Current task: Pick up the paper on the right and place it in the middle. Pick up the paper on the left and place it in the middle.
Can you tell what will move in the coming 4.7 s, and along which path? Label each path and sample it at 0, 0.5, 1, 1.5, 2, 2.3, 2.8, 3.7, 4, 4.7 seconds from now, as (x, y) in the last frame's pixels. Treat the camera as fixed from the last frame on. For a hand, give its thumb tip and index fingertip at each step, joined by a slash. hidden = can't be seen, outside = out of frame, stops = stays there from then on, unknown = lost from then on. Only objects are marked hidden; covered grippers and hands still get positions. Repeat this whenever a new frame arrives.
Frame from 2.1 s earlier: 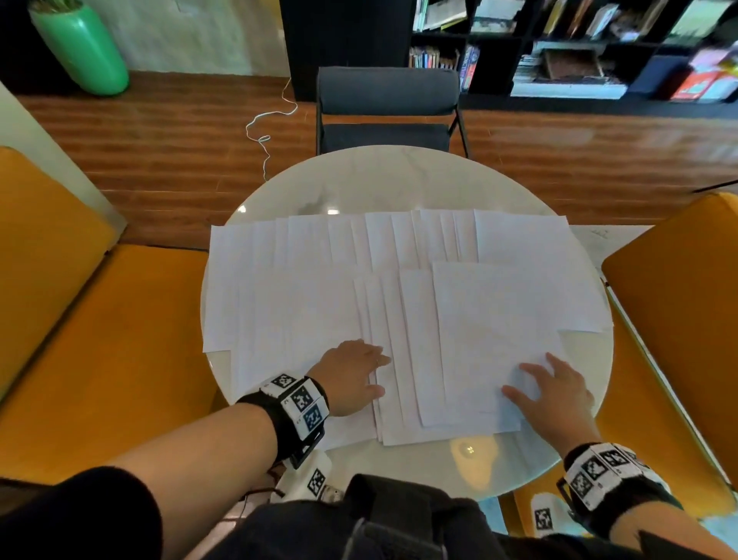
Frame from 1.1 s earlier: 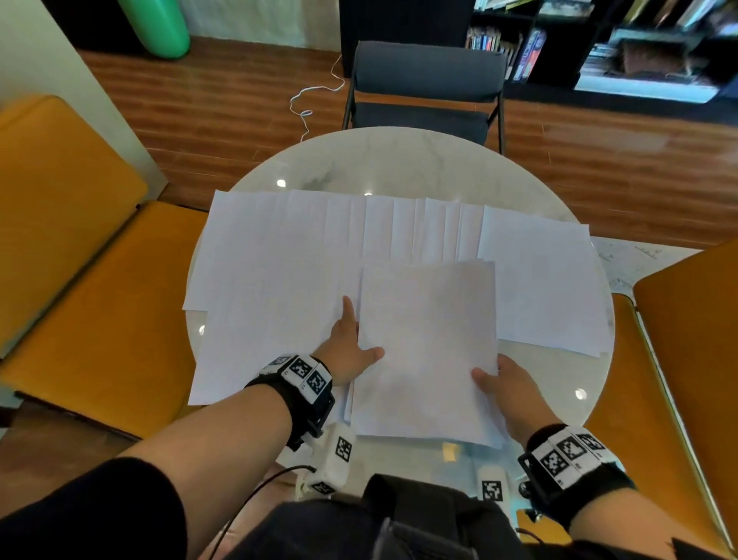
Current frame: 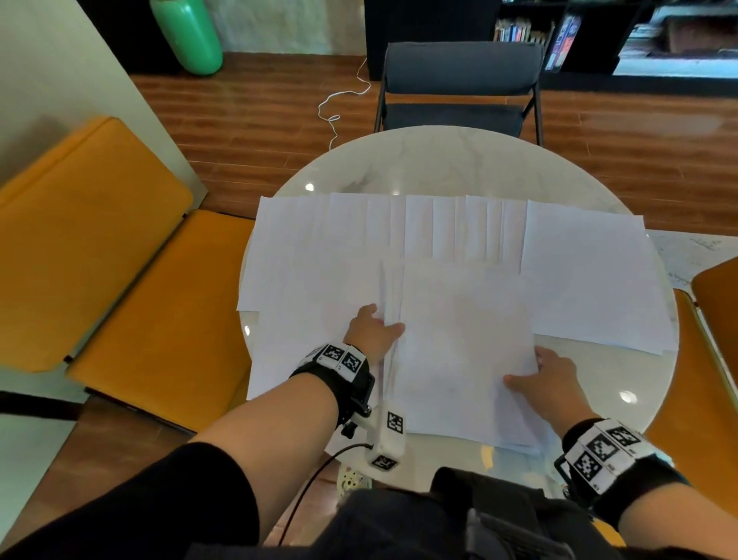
stack of white paper: (461, 352) (454, 332) (422, 347) (353, 344) (340, 342) (352, 314) (428, 314) (429, 336) stops
few white paper sheets: (594, 277) (594, 277) (594, 277) (594, 277) (594, 277) (594, 277) (594, 277) (565, 273) (569, 278) (581, 225)
left hand: (404, 323)/(375, 307) (399, 331)/(387, 320) (300, 318)/(282, 304) (284, 323)/(256, 307) (295, 329)/(297, 324) (301, 311)/(311, 313) (379, 299)/(379, 308) (392, 320)/(372, 327) (390, 316)/(364, 326) (386, 309)/(370, 326)
right hand: (499, 376)/(531, 351) (486, 356)/(517, 337) (463, 335)/(471, 342) (397, 321)/(407, 335) (371, 340)/(379, 333) (401, 309)/(404, 309) (506, 316)/(504, 317) (599, 335)/(645, 313) (622, 329)/(641, 330) (621, 294)/(621, 299)

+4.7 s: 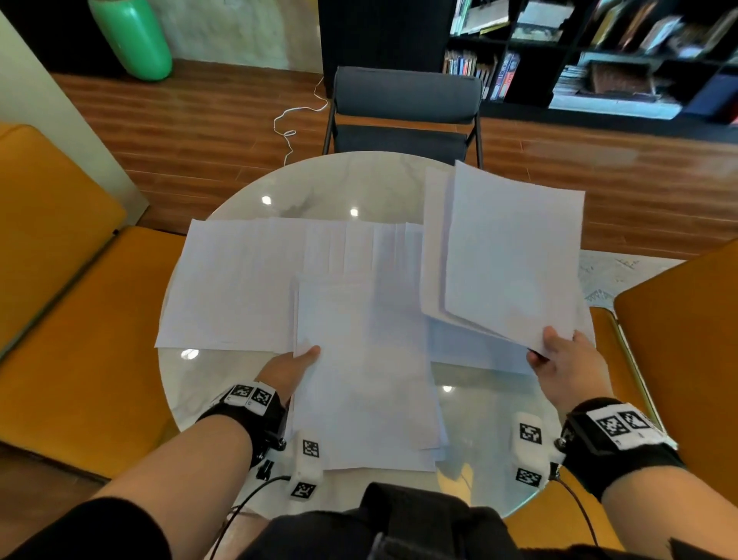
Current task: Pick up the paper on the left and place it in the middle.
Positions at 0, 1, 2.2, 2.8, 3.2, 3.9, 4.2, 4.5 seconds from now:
stack of white paper: (363, 372) (361, 361) (348, 362) (347, 361) (351, 363) (351, 354) (344, 355) (342, 354)
bunch of white paper sheets: hidden (485, 298) (464, 298) (496, 277) (491, 244) hidden hidden hidden
left hand: (319, 343)/(305, 360) (319, 355)/(317, 354) (303, 342)/(296, 349) (301, 343)/(297, 347) (304, 345)/(302, 348) (300, 333)/(297, 347) (308, 344)/(305, 345) (296, 353)/(295, 342)
right hand: (541, 327)/(543, 329) (467, 360)/(483, 346) (507, 325)/(531, 325) (541, 314)/(544, 317) (511, 304)/(510, 303) (403, 380)/(428, 343) (401, 370)/(417, 347) (395, 366)/(415, 340)

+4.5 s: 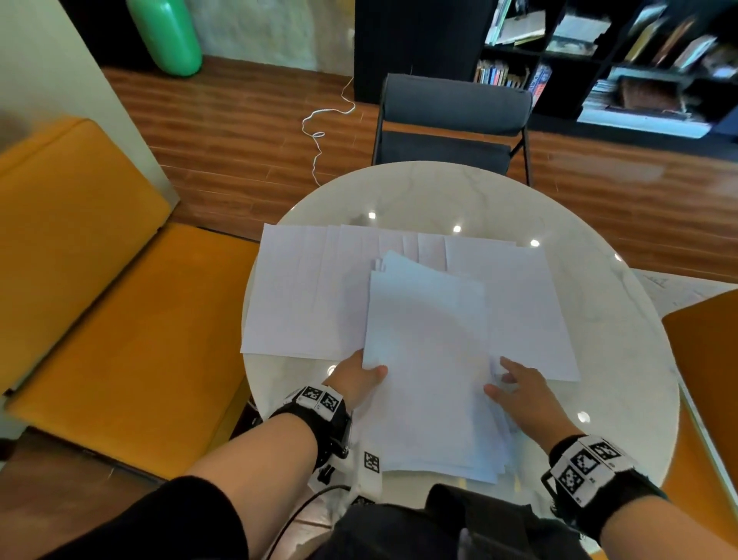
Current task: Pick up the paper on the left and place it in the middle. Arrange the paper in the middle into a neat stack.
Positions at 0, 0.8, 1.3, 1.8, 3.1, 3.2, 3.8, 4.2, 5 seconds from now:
stack of white paper: (429, 369) (431, 381) (429, 382) (429, 381) (425, 418) (427, 436) (424, 386) (438, 380) (341, 350)
bunch of white paper sheets: (308, 291) (309, 292) (313, 292) (322, 290) (408, 311) (416, 342) hidden hidden hidden
white paper sheet: (521, 309) (521, 309) (521, 309) (521, 309) (521, 309) (521, 309) (521, 309) (521, 309) (506, 308)
left hand: (388, 366)/(378, 354) (271, 326)/(242, 310) (282, 322)/(280, 329) (283, 336)/(284, 340) (338, 357)/(344, 356) (350, 384)/(359, 387) (362, 382)/(335, 359) (383, 381)/(360, 362) (300, 353)/(292, 348)
right hand: (486, 385)/(500, 359) (477, 385)/(479, 378) (462, 384)/(477, 379) (463, 388)/(481, 382) (485, 389)/(485, 391) (490, 388)/(487, 395) (479, 374)/(478, 384) (483, 396)/(479, 369) (505, 349)/(536, 339)

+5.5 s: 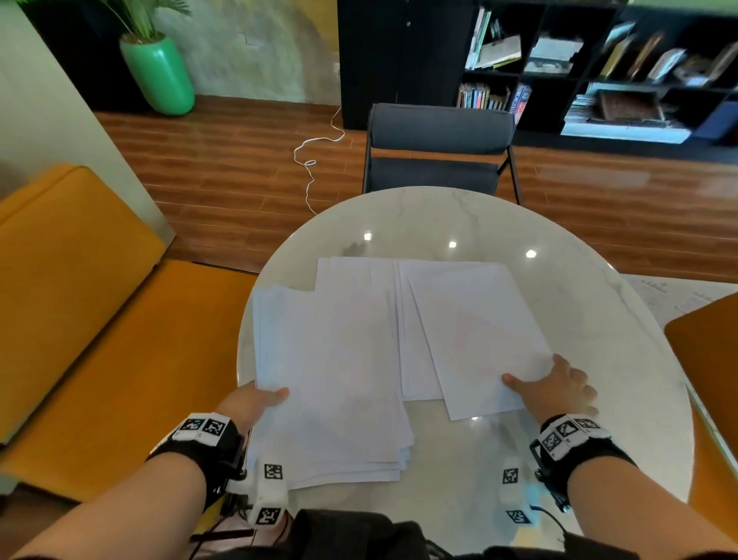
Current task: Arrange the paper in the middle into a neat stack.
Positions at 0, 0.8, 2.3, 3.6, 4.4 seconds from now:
stack of white paper: (330, 387) (330, 386) (323, 403) (326, 385) (327, 387)
white paper sheet: (480, 338) (479, 329) (329, 367) hidden hidden
white paper sheet: hidden hidden (429, 330) (423, 329) (466, 266)
left hand: (291, 392)/(285, 393) (288, 379)/(286, 387) (261, 403)/(264, 391) (284, 381)/(286, 383) (286, 381)/(285, 382)
right hand: (508, 377)/(560, 362) (527, 360)/(528, 363) (398, 377)/(400, 393) (442, 362)/(485, 358) (502, 325)/(503, 321)

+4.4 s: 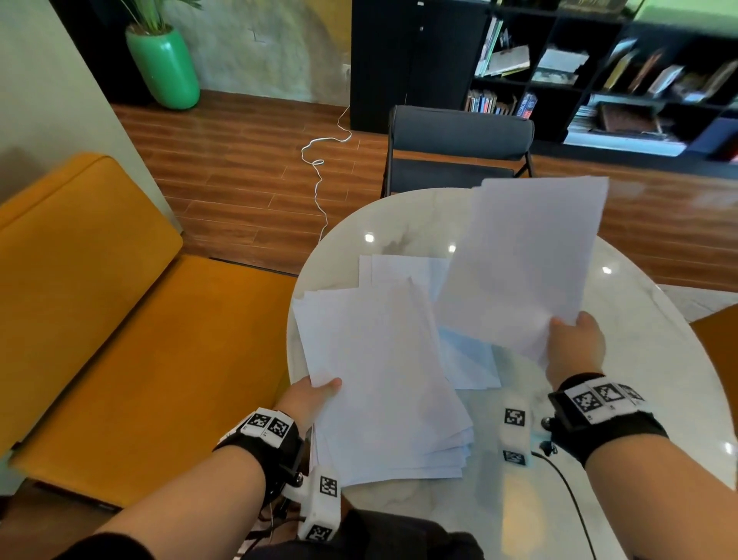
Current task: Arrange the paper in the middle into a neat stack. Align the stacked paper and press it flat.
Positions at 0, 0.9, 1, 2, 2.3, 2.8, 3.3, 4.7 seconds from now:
stack of white paper: (381, 383) (382, 379) (380, 374) (536, 382) (538, 382) (535, 381) (542, 381) (580, 263)
few white paper sheets: (444, 323) (444, 323) (444, 323) (469, 310) (490, 304) (565, 183) hidden hidden
left hand: (342, 377)/(335, 379) (348, 380)/(335, 371) (340, 373)/(330, 358) (399, 325)/(367, 320) (408, 324)/(401, 319) (430, 219)/(425, 208) (487, 371)/(459, 345) (529, 268)/(522, 262)
right hand: (561, 323)/(558, 320) (425, 388)/(448, 360) (427, 386)/(445, 359) (580, 401)/(583, 398) (583, 397)/(581, 398) (591, 395)/(593, 398) (611, 388)/(597, 409) (605, 298)/(613, 291)

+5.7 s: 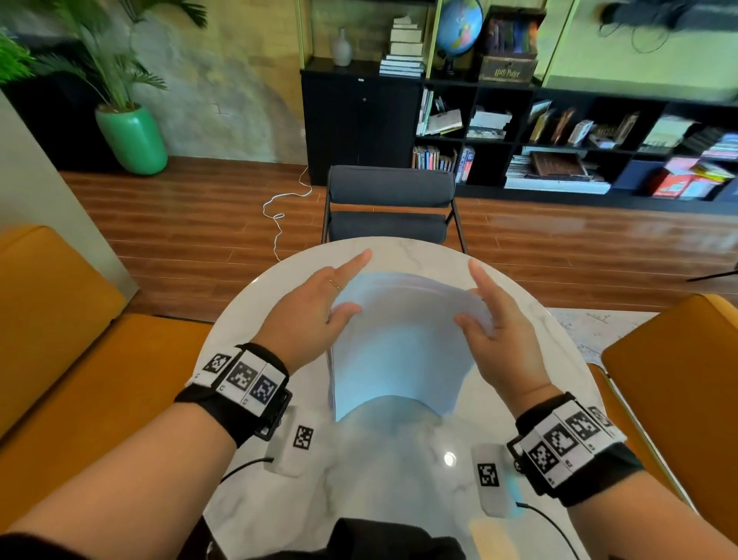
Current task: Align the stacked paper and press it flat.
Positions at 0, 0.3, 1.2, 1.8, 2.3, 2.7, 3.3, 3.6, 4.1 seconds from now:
stack of white paper: (404, 341) (401, 346) (401, 347) (398, 354) (403, 343) (399, 358) (374, 356) (396, 362) (406, 356)
left hand: (357, 297)/(363, 243) (351, 301)/(360, 272) (350, 311)/(341, 265) (350, 312)/(345, 266) (353, 309)/(358, 295) (361, 345)/(360, 332) (343, 309)/(344, 311) (355, 337)/(351, 329) (332, 344)/(340, 337)
right hand: (461, 313)/(472, 263) (463, 317)/(455, 284) (449, 329)/(469, 283) (453, 329)/(456, 295) (448, 334)/(452, 312) (449, 336)/(451, 322) (452, 324)/(446, 290) (442, 334)/(435, 330) (478, 347)/(470, 331)

